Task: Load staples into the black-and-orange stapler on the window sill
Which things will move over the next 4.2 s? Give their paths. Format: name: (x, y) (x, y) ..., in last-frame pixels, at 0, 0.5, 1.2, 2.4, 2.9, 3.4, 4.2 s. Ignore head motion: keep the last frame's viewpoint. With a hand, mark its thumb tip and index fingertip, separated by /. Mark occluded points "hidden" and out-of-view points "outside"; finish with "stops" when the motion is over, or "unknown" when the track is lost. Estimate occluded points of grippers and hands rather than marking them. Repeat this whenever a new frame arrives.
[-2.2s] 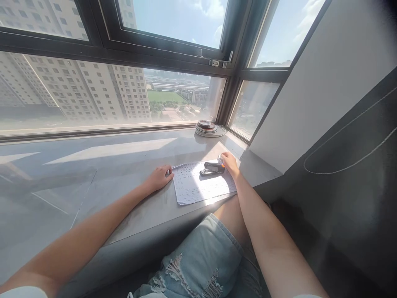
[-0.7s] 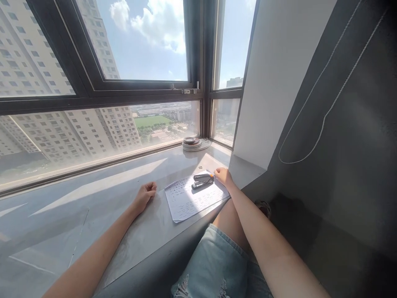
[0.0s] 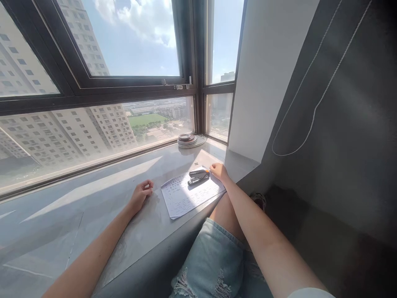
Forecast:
black-and-orange stapler: (198, 177) (198, 177) (198, 177) (190, 181) (169, 190) (171, 191) (139, 206)
handwritten paper sheets: (191, 193) (191, 193) (191, 193) (183, 196) (160, 210) (166, 215) (136, 238)
left hand: (151, 194)/(150, 190) (150, 193)/(151, 189) (152, 193)/(153, 190) (143, 190)/(142, 186) (98, 194)/(90, 192) (98, 193)/(93, 192) (89, 195)/(82, 196)
right hand: (213, 169)/(215, 171) (213, 169)/(215, 171) (203, 156)/(197, 162) (193, 166)/(191, 171) (174, 173)/(171, 176) (174, 174)/(172, 172) (136, 181)/(133, 185)

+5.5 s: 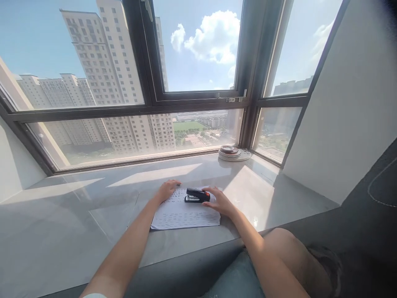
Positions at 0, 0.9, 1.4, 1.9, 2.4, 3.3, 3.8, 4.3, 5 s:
black-and-orange stapler: (197, 196) (209, 193) (210, 193) (210, 193) (209, 193) (208, 194) (210, 192) stops
left hand: (176, 188)/(182, 186) (165, 189)/(168, 188) (191, 185)/(193, 186) (199, 193)/(201, 189) (202, 191)/(206, 186) (200, 186)/(206, 186) stops
right hand: (204, 202)/(202, 191) (219, 200)/(217, 193) (219, 198)/(216, 189) (222, 192)/(219, 189) (220, 190)/(221, 191) (219, 189)/(232, 196) (220, 188)/(233, 195) (221, 185)/(233, 194) (220, 180)/(229, 187)

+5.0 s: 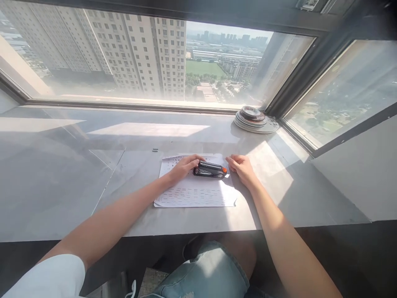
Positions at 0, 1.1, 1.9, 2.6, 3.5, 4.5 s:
black-and-orange stapler: (210, 170) (207, 171) (208, 171) (209, 169) (209, 172) (215, 157)
left hand: (200, 160)/(206, 162) (199, 161)/(201, 164) (193, 154)/(198, 158) (178, 143)/(185, 152) (185, 146)/(190, 156) (179, 143)/(187, 143)
right hand: (227, 156)/(235, 166) (223, 162)/(221, 171) (227, 163)/(228, 172) (226, 163)/(228, 172) (210, 179)/(210, 151) (212, 163)/(211, 161)

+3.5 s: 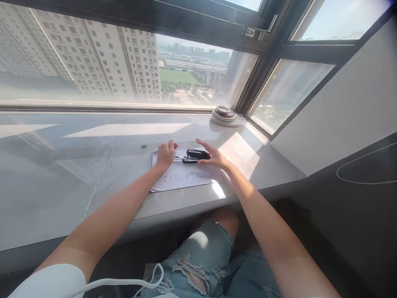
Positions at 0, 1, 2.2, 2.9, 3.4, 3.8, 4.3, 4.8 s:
black-and-orange stapler: (196, 156) (200, 143) (193, 144) (200, 153) (199, 154) (203, 153) stops
strip of staples: hidden (182, 138) hidden (172, 146) (179, 142) (188, 145) (193, 149) (195, 148)
left hand: (173, 139)/(178, 148) (168, 134)/(175, 135) (166, 136)/(180, 142) (171, 144)/(171, 133) (180, 139)/(180, 137) (191, 146)/(188, 144) (195, 151)/(193, 149) (196, 149)/(194, 148)
right hand: (197, 162)/(195, 140) (198, 150)/(197, 148) (190, 150)/(181, 142) (201, 161)/(197, 157) (198, 160)/(190, 155) (197, 149)/(190, 141) (198, 151)/(191, 146) (198, 151)/(193, 147)

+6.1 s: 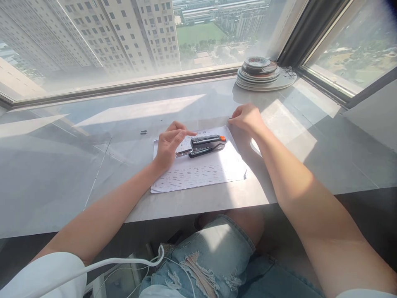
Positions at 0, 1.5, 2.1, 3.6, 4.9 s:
strip of staples: (143, 132) (143, 132) (143, 132) hidden (192, 147)
left hand: (188, 130)/(194, 135) (184, 134)/(194, 136) (182, 133)/(192, 135) (148, 132)/(150, 131) (193, 146)/(196, 148)
right hand: (230, 122)/(232, 119) (234, 120)/(236, 120) (215, 113)/(227, 124) (197, 130)/(208, 135) (186, 176)/(195, 180)

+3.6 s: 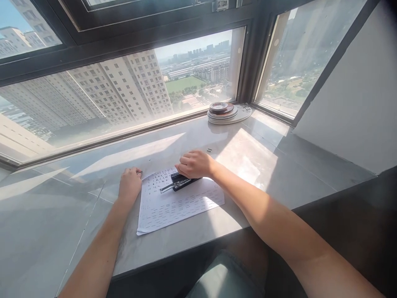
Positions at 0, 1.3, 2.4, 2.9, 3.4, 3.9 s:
left hand: (138, 173)/(141, 172) (170, 183)/(174, 184) (173, 183)/(174, 184) (173, 184)/(174, 185) (171, 184)/(171, 186) (169, 182)/(169, 182)
right hand: (176, 167)/(187, 169) (170, 211)/(179, 213) (166, 214)/(180, 213) (166, 215)/(180, 214) (166, 212)/(180, 211) (170, 207)/(181, 210)

